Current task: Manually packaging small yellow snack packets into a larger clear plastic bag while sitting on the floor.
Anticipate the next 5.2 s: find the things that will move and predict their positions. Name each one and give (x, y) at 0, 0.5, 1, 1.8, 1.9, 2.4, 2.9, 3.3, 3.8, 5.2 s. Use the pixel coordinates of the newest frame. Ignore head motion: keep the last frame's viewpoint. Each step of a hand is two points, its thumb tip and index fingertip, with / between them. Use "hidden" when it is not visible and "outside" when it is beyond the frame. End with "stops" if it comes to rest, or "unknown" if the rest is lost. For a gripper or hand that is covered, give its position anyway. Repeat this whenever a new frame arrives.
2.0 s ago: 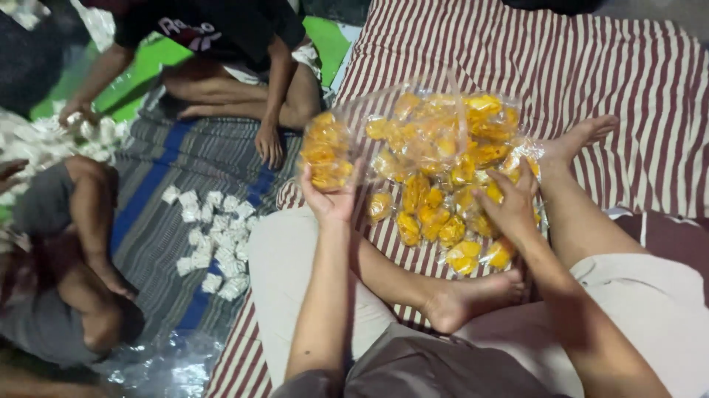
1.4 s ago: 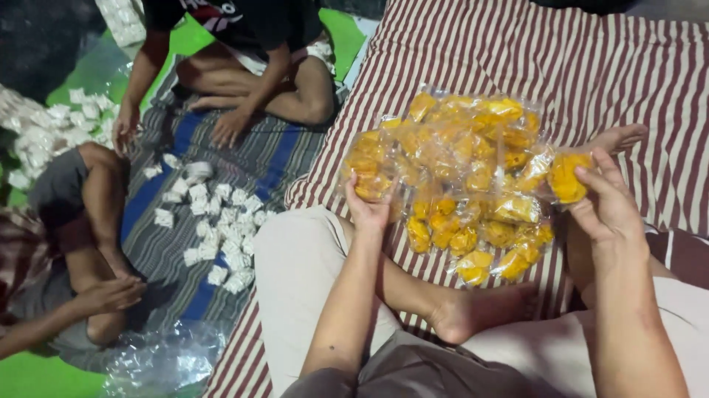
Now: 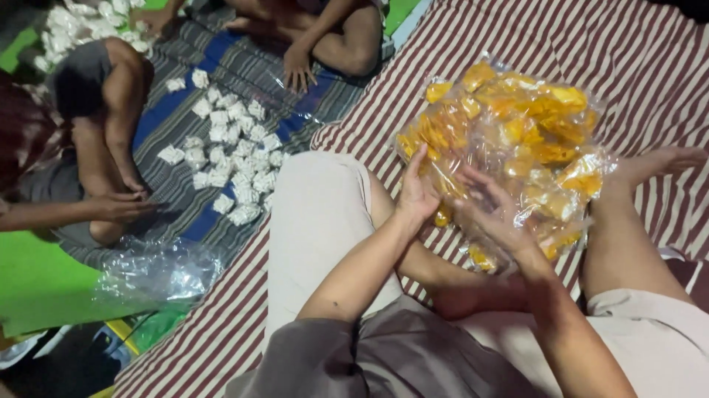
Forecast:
large clear plastic bag: (465, 171) (469, 168) (472, 171) (431, 146) (427, 143) (409, 132) (389, 125) (402, 126) (395, 118) (468, 158)
yellow snack packet: (445, 182) (443, 182) (439, 189) (392, 166) (389, 163) (371, 155) (353, 151) (366, 150) (362, 141) hidden
left hand: (422, 144)/(437, 147) (421, 146)/(436, 147) (438, 156)/(444, 159) (386, 138)/(404, 137) (384, 137)/(402, 136) (358, 129)/(379, 126) (333, 120)/(358, 117) (345, 118)/(369, 111) (345, 114)/(363, 112) (436, 148)/(441, 151)
right hand: (457, 211)/(462, 174) (455, 211)/(448, 183) (451, 210)/(446, 184) (546, 97)/(562, 73) (547, 101)/(562, 77) (479, 219)/(486, 195) (441, 194)/(443, 180) (432, 160)/(430, 157) (474, 128)/(478, 112) (505, 206)/(538, 179)

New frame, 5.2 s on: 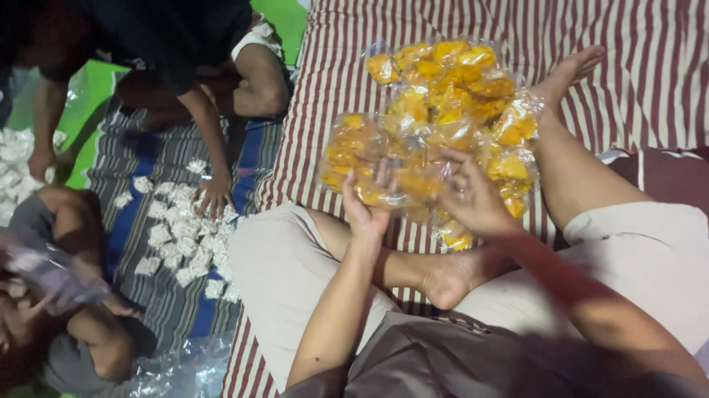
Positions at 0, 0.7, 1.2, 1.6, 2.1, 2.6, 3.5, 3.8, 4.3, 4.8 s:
large clear plastic bag: (385, 160) (376, 165) (367, 171) (368, 167) (368, 173) (363, 174) (362, 176) (360, 175) (363, 175) (367, 170)
yellow snack packet: (421, 184) (367, 192) (362, 185) hidden hidden hidden hidden hidden hidden hidden
yellow snack packet: hidden (437, 144) (437, 144) (437, 144) (445, 146) (479, 181) (395, 172) (369, 170) hidden hidden
left hand: (349, 168)/(361, 163) (351, 170)/(361, 165) (326, 170)/(348, 165) (351, 175)/(356, 173) (352, 174)/(359, 172) (339, 176)/(346, 166) (353, 172)/(363, 171) (327, 177)/(357, 169) (342, 174)/(367, 172) (354, 174)/(364, 172)
right hand: (432, 195)/(449, 157) (384, 215)/(378, 185) (376, 196)/(375, 166) (401, 216)/(379, 198) (457, 151)/(471, 135) (512, 159)/(521, 107) (398, 193)/(391, 183) (390, 192)/(380, 173) (387, 188)/(371, 179) (408, 201)/(385, 177)

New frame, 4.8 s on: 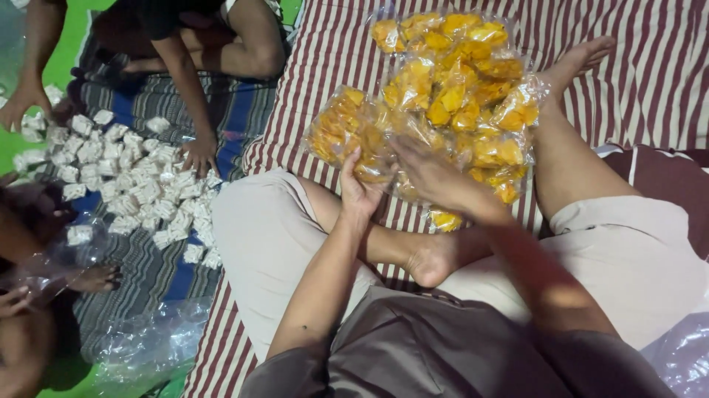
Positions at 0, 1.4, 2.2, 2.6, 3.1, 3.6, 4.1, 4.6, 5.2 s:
large clear plastic bag: (371, 142) (373, 141) (359, 150) (359, 156) (371, 154) (382, 150) (375, 148) stops
yellow snack packet: hidden (424, 149) (368, 140) hidden hidden hidden hidden hidden hidden
yellow snack packet: hidden hidden hidden hidden hidden (481, 174) (451, 186) (458, 207) (441, 182)
left hand: (358, 143)/(367, 144) (359, 142)/(370, 144) (310, 166)/(347, 147) (329, 167)/(359, 156) (330, 162)/(358, 155) (337, 160)/(360, 153) (336, 157)/(361, 150) (336, 154)/(365, 148) (333, 160)/(362, 153)
right hand: (414, 172)/(391, 146) (418, 166)/(433, 158) (386, 156)/(385, 126) (391, 167)/(373, 138) (472, 180)/(463, 170) (471, 154)/(478, 150) (485, 192)/(479, 167) (424, 250)/(431, 225) (440, 199)/(445, 174)

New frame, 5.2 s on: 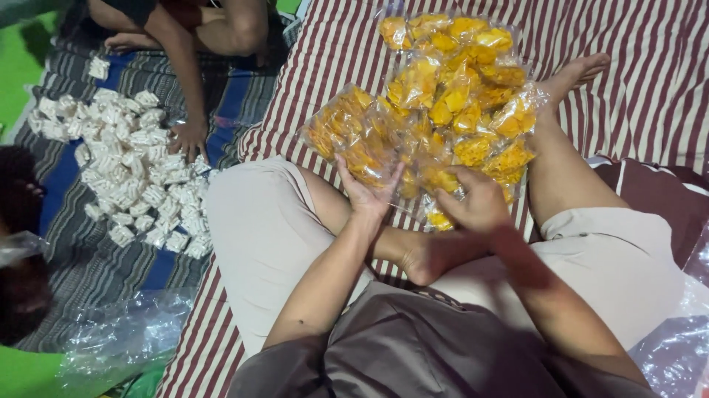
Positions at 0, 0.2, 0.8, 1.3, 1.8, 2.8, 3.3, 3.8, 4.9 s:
yellow snack packet: (440, 179) (428, 161) (396, 140) hidden hidden hidden hidden hidden hidden
right hand: (437, 195)/(444, 171) (426, 180)/(432, 161) (406, 154)/(405, 130) (413, 168)/(411, 143) (538, 160)/(523, 137) (506, 177)/(505, 160) (417, 185)/(403, 176) (403, 180)/(394, 171) (491, 180)/(483, 157)

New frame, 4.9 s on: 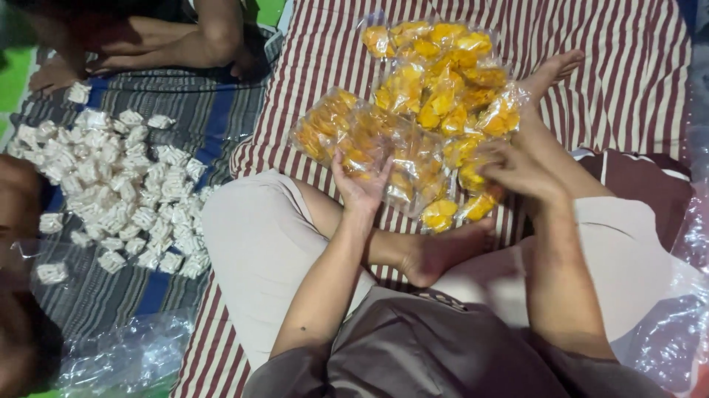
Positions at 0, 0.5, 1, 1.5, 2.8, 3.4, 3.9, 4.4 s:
yellow snack packet: (474, 175) (385, 179) (370, 180) (374, 180) (370, 179) hidden hidden hidden
yellow snack packet: (491, 161) (491, 161) (491, 161) (491, 161) (498, 164) (387, 173) (378, 166) hidden
left hand: (337, 151)/(353, 149) (334, 149)/(358, 143) (333, 147)/(361, 140) (353, 146)/(367, 146) (361, 157)/(363, 155) (360, 153)/(362, 153) (354, 156)/(361, 153) (366, 158)/(369, 155)
right hand: (478, 177)/(470, 155) (399, 186)/(407, 174) (390, 185)/(397, 177) (387, 196)/(387, 172) (502, 180)/(507, 163) (410, 186)/(395, 164) (395, 172)/(383, 154) (456, 185)/(441, 171)

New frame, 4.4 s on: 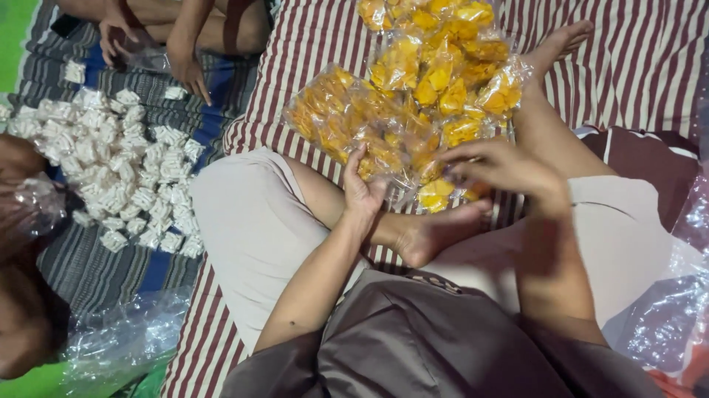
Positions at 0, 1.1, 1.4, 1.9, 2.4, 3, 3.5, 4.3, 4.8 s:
large clear plastic bag: (360, 127) (359, 132) (360, 131) (358, 132) (359, 132) (361, 134) (362, 138) stops
yellow snack packet: hidden (435, 157) (409, 151) (387, 146) (374, 148) hidden hidden hidden hidden
yellow snack packet: (478, 191) (478, 191) (478, 191) (478, 191) (478, 191) (478, 191) (485, 179) (435, 156) (411, 156)
left hand: (363, 147)/(367, 144) (362, 147)/(367, 145) (362, 151)/(368, 150) (337, 147)/(361, 139) (340, 148)/(370, 146) (341, 155)/(370, 152) (343, 158)/(364, 161) (344, 158)/(373, 159) (345, 157)/(374, 157)
right hand: (455, 175)/(439, 160) (439, 173)/(447, 153) (409, 166)/(415, 137) (413, 156)/(399, 139) (390, 164)/(388, 139) (464, 183)/(447, 166) (505, 188)/(500, 172) (448, 165)/(457, 146) (418, 165)/(425, 145)

